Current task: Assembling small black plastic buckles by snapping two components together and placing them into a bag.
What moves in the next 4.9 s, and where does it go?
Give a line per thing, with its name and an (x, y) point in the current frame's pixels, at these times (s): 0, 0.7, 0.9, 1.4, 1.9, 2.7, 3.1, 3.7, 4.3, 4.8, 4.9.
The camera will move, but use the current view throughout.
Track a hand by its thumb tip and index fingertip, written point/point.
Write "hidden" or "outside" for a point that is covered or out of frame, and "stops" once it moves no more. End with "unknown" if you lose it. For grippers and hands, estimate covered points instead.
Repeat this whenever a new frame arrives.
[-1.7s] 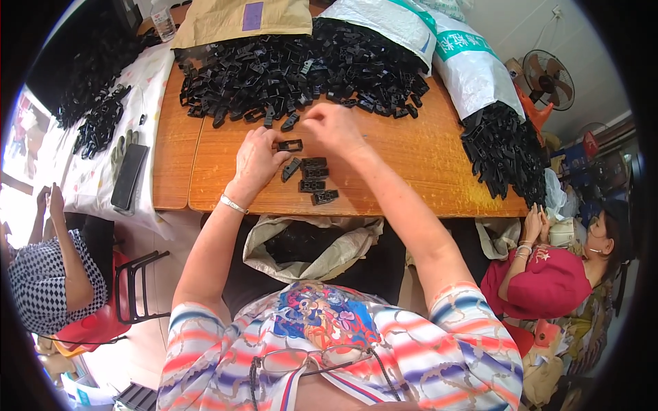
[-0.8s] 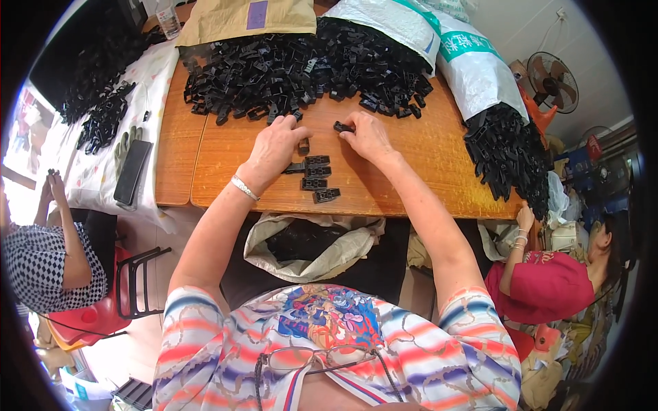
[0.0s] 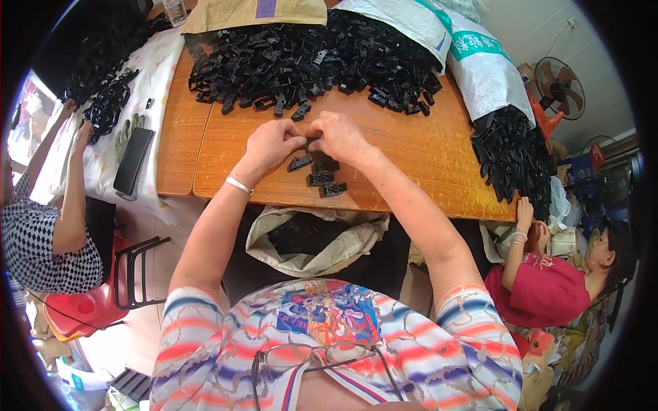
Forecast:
black buckle frame: (301, 112) (309, 113) (310, 123) (318, 126) (311, 125) (314, 131) (325, 141) stops
black buckle insert: hidden (369, 100) (351, 114) (332, 118) (317, 118) (320, 130) (330, 143) stops
black buckle insert: hidden hidden hidden hidden (363, 98) (363, 98) (364, 99) (332, 127) (330, 125) stops
left hand: (302, 141)/(296, 137) (303, 123)/(297, 119) (304, 132)/(299, 127) (319, 113)/(317, 110) (301, 112)/(301, 113) (312, 125)/(304, 125) (283, 108)/(271, 107) (290, 129)/(282, 122) stops
right hand: (312, 143)/(312, 131) (369, 108)/(375, 100) (350, 116)/(354, 113) (327, 106)/(326, 111) (321, 127)/(321, 116) (314, 129)/(319, 124) (355, 113)/(362, 110) (337, 119)/(347, 115) (333, 127)/(326, 118) (334, 127)/(337, 119) (331, 127)/(335, 117)

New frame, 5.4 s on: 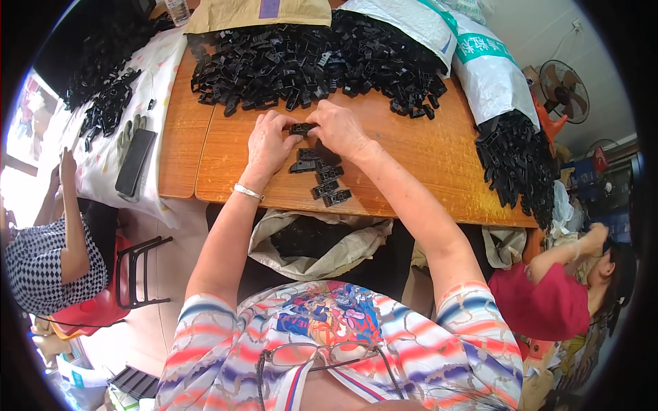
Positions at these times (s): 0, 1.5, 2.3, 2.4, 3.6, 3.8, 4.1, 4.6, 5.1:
black buckle frame: (299, 130) (309, 148) stops
black buckle insert: (306, 126) (315, 148) stops
black buckle frame: hidden (308, 121) (310, 122) (309, 122) (315, 126) (316, 126) (311, 125) (321, 129) (314, 141)
black buckle insert: hidden hidden hidden hidden (343, 124) (344, 126) (320, 122) (325, 128) (319, 142)
left hand: (298, 136)/(292, 123) (304, 128)/(300, 116) (308, 131)/(303, 118) (307, 131)/(302, 119) (310, 132)/(308, 120) (309, 132)/(307, 120) (309, 134)/(305, 122) (306, 129)/(302, 124) (310, 124)/(303, 124)
right hand: (311, 130)/(310, 120) (337, 95)/(338, 91) (354, 97)/(351, 85) (352, 106)/(351, 96) (344, 120)/(345, 117) (343, 126)/(346, 118) (323, 125)/(323, 115) (314, 134)/(314, 123) (322, 137)/(330, 133)

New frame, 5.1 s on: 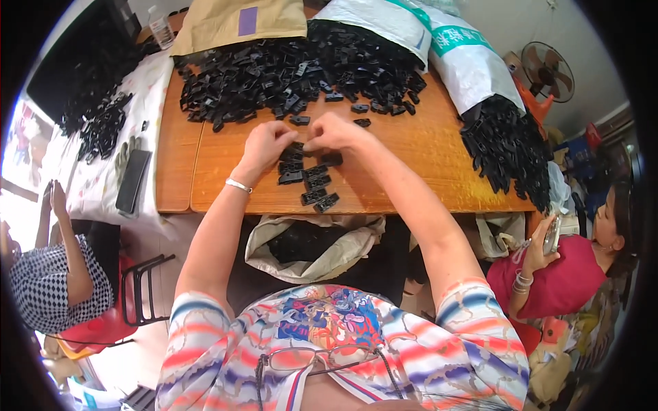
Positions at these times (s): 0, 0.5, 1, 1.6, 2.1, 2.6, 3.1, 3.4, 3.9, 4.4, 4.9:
woven cream collection sack: (313, 249) (313, 249) (313, 249) (313, 249) (313, 249) (313, 249) (313, 249) (316, 247) (319, 249) (327, 252) (326, 249)
black buckle frame: (296, 148) (300, 149) (300, 149) (300, 149) (300, 149) (310, 161) hidden hidden hidden hidden hidden
black buckle insert: (301, 148) (305, 151) (305, 151) (305, 151) (305, 151) (313, 164) hidden hidden hidden hidden hidden
black buckle frame: hidden hidden (292, 131) (286, 132) (293, 139) (303, 146) hidden hidden hidden hidden hidden
black buckle insert: (300, 120) (298, 121) (314, 129) (294, 128) (297, 137) (307, 147) hidden hidden hidden hidden hidden
left hand: (293, 132)/(287, 133) (274, 117)/(278, 109) (291, 136)/(290, 127) (283, 139)/(279, 128) (291, 131)/(282, 133) (294, 147)/(293, 140) (300, 234)/(302, 226) (315, 281)/(305, 276) (310, 286)/(298, 289) (312, 279)/(306, 282) (308, 252)/(306, 228)
right hand: (306, 144)/(314, 139) (302, 126)/(305, 113) (319, 133)/(322, 124) (296, 132)/(293, 121) (293, 143)/(305, 131) (315, 148)/(312, 141) (309, 229)/(306, 219) (328, 255)/(338, 253) (326, 226)/(335, 207) (325, 235)/(329, 215) (339, 253)/(337, 230)

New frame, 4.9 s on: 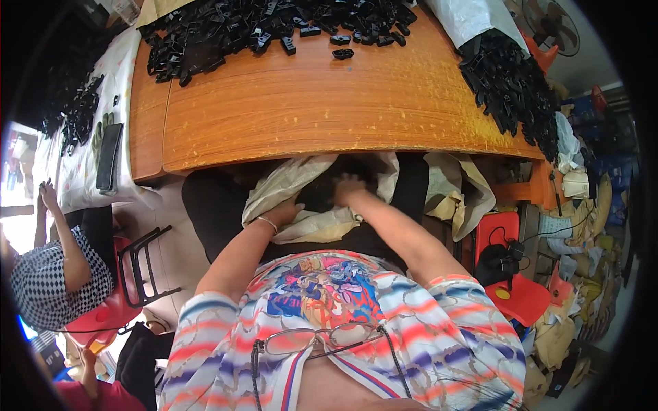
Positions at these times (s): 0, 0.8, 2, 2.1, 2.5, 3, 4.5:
woven cream collection sack: (321, 198) (305, 200) stops
black buckle frame: hidden hidden (247, 88) (250, 88) (248, 93) (251, 94) (293, 128)
black buckle insert: (342, 53) (342, 53) (331, 93) (331, 95) (335, 101) (331, 106) (293, 122)
left hand: (301, 203)/(298, 177) (275, 185)/(277, 175) (246, 98)/(240, 81) (246, 98)/(241, 85) (240, 100)/(240, 87) (244, 98)/(241, 90) (303, 132)/(293, 118)
right hand: (335, 202)/(332, 178) (337, 183)/(332, 173) (320, 99)/(327, 86) (320, 99)/(330, 87) (338, 92)/(339, 88) (340, 104)/(335, 99) (304, 140)/(314, 136)

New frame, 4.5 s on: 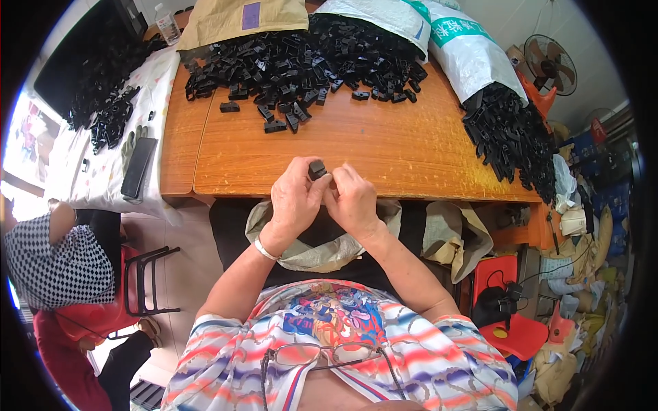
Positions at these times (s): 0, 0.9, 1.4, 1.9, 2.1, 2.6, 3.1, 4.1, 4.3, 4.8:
black buckle frame: (275, 126) (279, 127) (303, 145) (301, 153) (301, 155) hidden hidden hidden hidden hidden
black buckle frame: hidden hidden hidden hidden hidden (295, 122) (295, 121) (300, 144) (304, 145) (311, 157)
black buckle insert: hidden hidden hidden hidden hidden hidden (380, 97) (378, 130) (328, 144) (323, 157)
left hand: (324, 176)/(316, 163) (277, 132)/(273, 124) (298, 144)/(300, 136) (307, 161)/(306, 144) (307, 163)/(307, 147) (312, 212)/(314, 200) (285, 125)/(293, 117) (297, 150)/(296, 137) (304, 153)/(303, 140) (313, 165)/(311, 152)
right hand: (325, 183)/(333, 180) (351, 95)/(363, 92) (317, 147)/(314, 132) (317, 158)/(312, 143) (317, 160)/(312, 146) (319, 223)/(329, 207) (386, 101)/(384, 92) (376, 134)/(379, 125) (333, 153)/(339, 139) (325, 163)/(327, 151)

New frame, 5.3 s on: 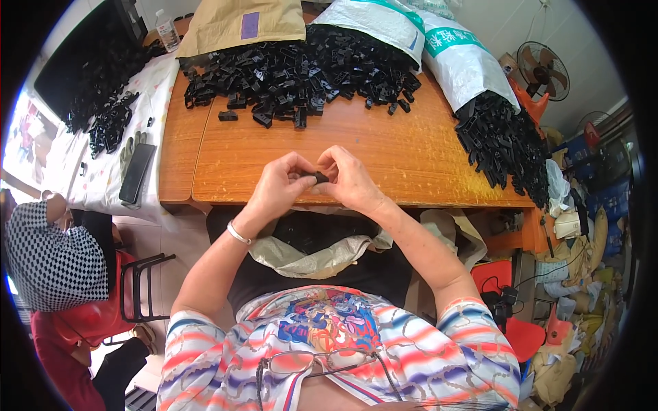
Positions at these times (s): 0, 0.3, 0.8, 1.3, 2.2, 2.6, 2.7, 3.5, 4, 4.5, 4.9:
black buckle frame: hidden (303, 119) (302, 119) (294, 136) (310, 155) (314, 166) (315, 177) hidden hidden hidden hidden
black buckle insert: hidden hidden (369, 107) (342, 129) (322, 153) (322, 166) (323, 178) hidden hidden hidden hidden
black buckle frame: hidden hidden hidden (308, 135) (308, 135) (308, 135) (308, 135) (316, 145) (320, 162) (326, 173) (310, 163)
left hand: (314, 180)/(311, 173) (308, 210)/(310, 197) (305, 132)/(296, 112) (294, 144)/(294, 130) (316, 161)/(313, 147) (316, 168)/(315, 161) (317, 181)/(317, 174) (318, 148)/(310, 139) (324, 169)/(318, 161) (321, 178)/(327, 171) (307, 170)/(308, 156)
right hand: (316, 185)/(323, 168) (316, 235)/(319, 217) (373, 110)/(368, 107) (345, 128)/(346, 125) (325, 157)/(320, 146) (321, 175)/(322, 163) (319, 190)/(323, 179) (361, 105)/(371, 96) (367, 120)/(376, 113) (373, 139)/(375, 138) (362, 156)/(366, 148)

